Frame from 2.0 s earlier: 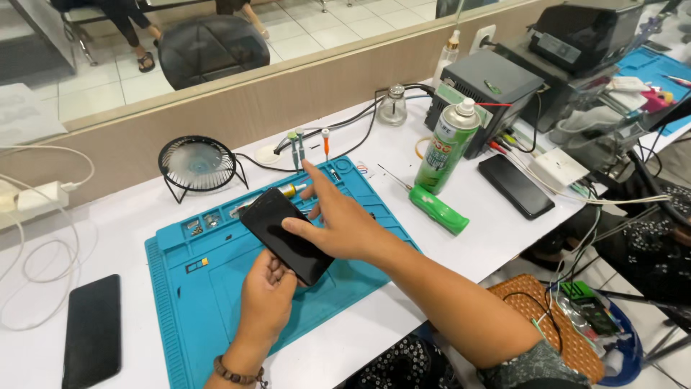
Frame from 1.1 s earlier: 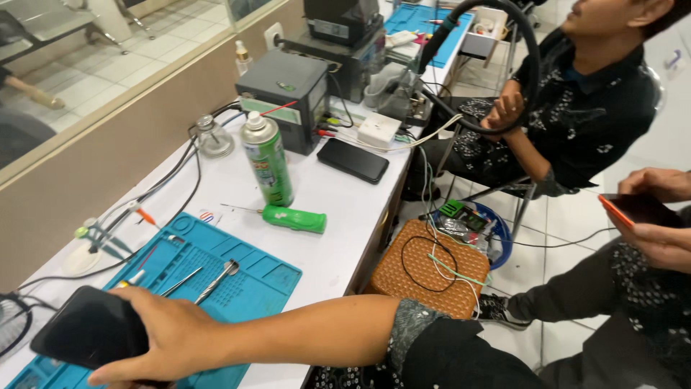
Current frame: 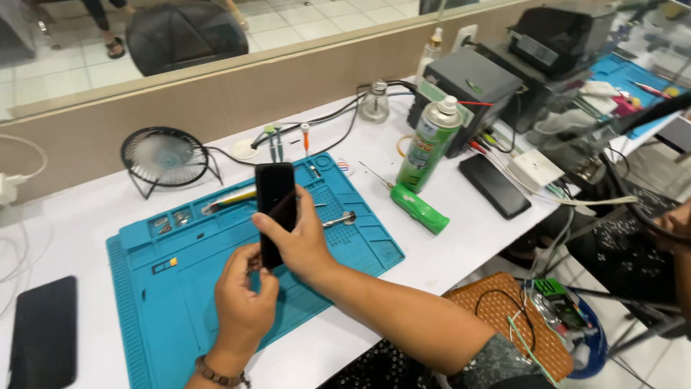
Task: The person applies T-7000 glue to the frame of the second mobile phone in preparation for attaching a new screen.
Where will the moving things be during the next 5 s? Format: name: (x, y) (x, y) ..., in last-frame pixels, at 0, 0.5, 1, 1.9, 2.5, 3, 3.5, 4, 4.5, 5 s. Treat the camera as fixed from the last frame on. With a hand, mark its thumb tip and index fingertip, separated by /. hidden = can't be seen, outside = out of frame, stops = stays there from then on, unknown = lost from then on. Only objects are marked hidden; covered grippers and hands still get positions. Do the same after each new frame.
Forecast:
black smartphone under repair: (276, 212) (287, 210) (286, 210) (267, 208) (260, 243) (251, 247) (253, 251) (242, 245) (234, 247) (240, 252)
left hand: (264, 271)/(270, 248) (270, 268)/(274, 240) (266, 268)/(272, 237) (264, 269)/(267, 241) (237, 248)/(207, 209) (243, 253)/(213, 202) (245, 254)/(217, 203) (237, 256)/(214, 205) (227, 249)/(210, 221) (227, 241)/(219, 240)
right hand: (258, 217)/(282, 187) (275, 208)/(288, 195) (280, 205)/(288, 204) (254, 215)/(272, 183) (253, 248)/(237, 216) (242, 249)/(223, 212) (249, 253)/(231, 220) (248, 265)/(231, 232) (253, 269)/(237, 247) (263, 257)/(243, 250)

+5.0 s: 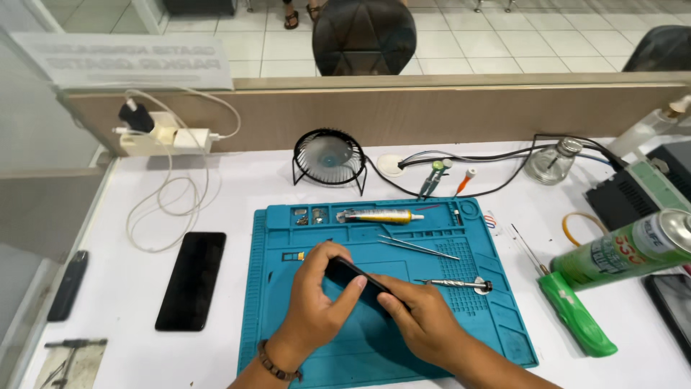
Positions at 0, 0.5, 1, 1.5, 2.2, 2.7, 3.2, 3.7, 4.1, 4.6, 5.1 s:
black smartphone under repair: (363, 283) (350, 292) (341, 287) (376, 278) (377, 277) (357, 285) (351, 291) (345, 289) (352, 293) (351, 293) (365, 292)
silver precision screwdriver: (455, 283) (455, 283) (455, 283) (455, 283) (455, 283) (455, 283) (449, 283) (460, 269) (488, 255) (495, 246) (495, 246)
left hand: (359, 274)/(351, 268) (372, 275)/(361, 262) (392, 272)/(388, 247) (375, 268)/(369, 249) (377, 270)/(384, 262) (344, 282)/(335, 248) (332, 287)/(317, 262) (329, 285)/(316, 266) (338, 292)/(335, 270) (334, 286)/(337, 273) (362, 282)/(369, 261)
right hand: (380, 295)/(361, 276) (373, 299)/(353, 284) (356, 295)/(337, 282) (395, 280)/(362, 276) (395, 279)/(362, 274) (380, 281)/(346, 280) (487, 268)/(483, 269) (487, 281)/(487, 279) (493, 276)/(507, 269) (470, 281)/(484, 281) (419, 278)/(413, 274)

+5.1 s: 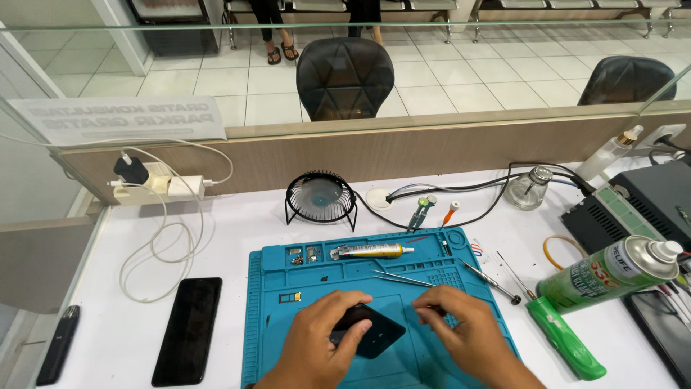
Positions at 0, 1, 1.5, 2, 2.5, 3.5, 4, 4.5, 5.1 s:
black smartphone under repair: (369, 330) (362, 322) (366, 313) (365, 313) (371, 306) (370, 299) (360, 302) stops
small white pry pick: hidden hidden (381, 275) (386, 275) (390, 280) (384, 274) (374, 274) (367, 277) hidden
left hand: (366, 320)/(372, 298) (363, 300)/(370, 288) (369, 290)/(381, 275) (353, 279)/(382, 271) (347, 273)/(385, 272) (350, 293)/(383, 271) (330, 271)/(380, 270) (331, 271)/(383, 276) (332, 276)/(381, 274)
right hand: (419, 312)/(413, 309) (377, 289)/(372, 288) (388, 284)/(387, 281) (394, 284)/(394, 282) (395, 296)/(402, 286) (387, 286)/(394, 287) (389, 281)/(381, 281) (383, 284)/(378, 286) (375, 285)/(369, 285)

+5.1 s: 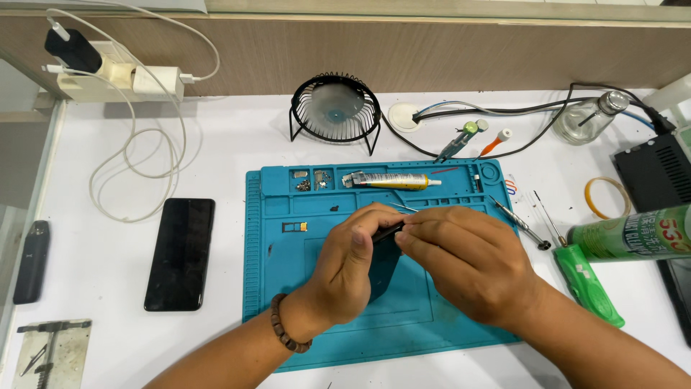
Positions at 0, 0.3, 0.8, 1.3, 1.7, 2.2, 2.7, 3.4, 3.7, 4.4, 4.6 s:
black smartphone under repair: (383, 261) (387, 265) (384, 266) (384, 267) (386, 271) (379, 274) (377, 276) (389, 276) (388, 277) (394, 265) (396, 266)
left hand: (360, 231)/(414, 222) (363, 236)/(418, 246) (360, 234)/(411, 252) (358, 235)/(410, 250) (382, 225)/(416, 249) (380, 253)/(370, 229) (375, 251)/(370, 240) (389, 261)/(386, 252) (386, 261)/(386, 253) (389, 262)/(385, 246) (389, 261)/(385, 247)
right hand: (414, 244)/(403, 241) (408, 239)/(407, 245) (425, 225)/(400, 239) (425, 227)/(395, 234) (401, 239)/(401, 240) (390, 242)/(376, 239) (384, 232)/(405, 244) (385, 233)/(411, 244) (386, 234)/(411, 245) (393, 232)/(412, 246) (398, 233)/(424, 247)

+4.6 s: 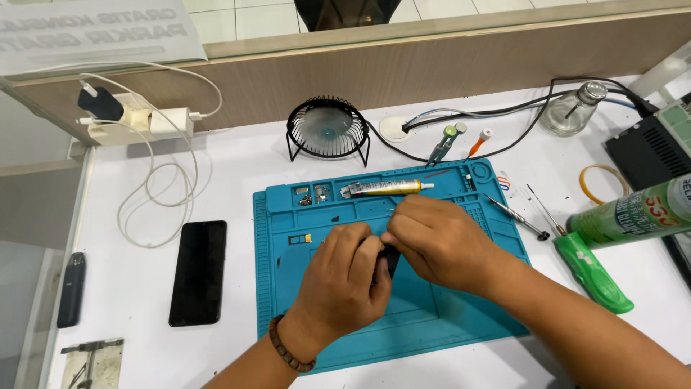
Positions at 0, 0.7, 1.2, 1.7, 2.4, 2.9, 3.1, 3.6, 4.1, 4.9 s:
black smartphone under repair: (389, 261) (388, 261) (381, 267) (387, 266) (383, 276) stops
left hand: (382, 258)/(377, 246) (383, 259)/(381, 245) (379, 261)/(375, 250) (382, 263)/(372, 254) (371, 264)/(373, 258) (373, 268)/(374, 255) (376, 269)/(379, 252) (385, 265)/(377, 252) (390, 271)/(381, 256) (391, 273)/(383, 258)
right hand: (387, 231)/(413, 242) (378, 233)/(402, 244) (377, 240)/(405, 244) (377, 246)/(403, 250) (378, 246)/(400, 254) (379, 242)/(404, 250) (380, 244)/(406, 248) (376, 241)/(411, 250) (377, 247)/(403, 253) (393, 254)/(417, 254)

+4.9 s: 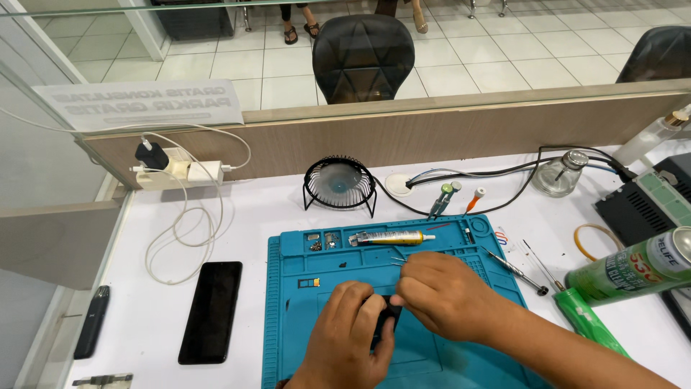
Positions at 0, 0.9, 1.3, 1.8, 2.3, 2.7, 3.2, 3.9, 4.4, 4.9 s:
black smartphone under repair: (387, 321) (372, 314) (373, 316) (372, 317) (371, 319) (371, 319) (372, 321) (385, 321) stops
left hand: (392, 318)/(384, 303) (377, 315)/(357, 283) (379, 317)/(361, 284) (375, 316)/(362, 286) (362, 310)/(358, 282) (362, 303)/(360, 283) (362, 301)/(364, 285) (373, 304)/(371, 293) (376, 307)/(374, 295) (377, 307)/(377, 296)
right hand: (393, 298)/(415, 300) (397, 295)/(390, 287) (395, 294)/(385, 285) (392, 290)/(382, 284) (383, 291)/(371, 286) (377, 289)/(368, 284) (381, 287)/(374, 290) (381, 284)/(391, 292) (382, 286)/(391, 295) (383, 285)/(398, 295)

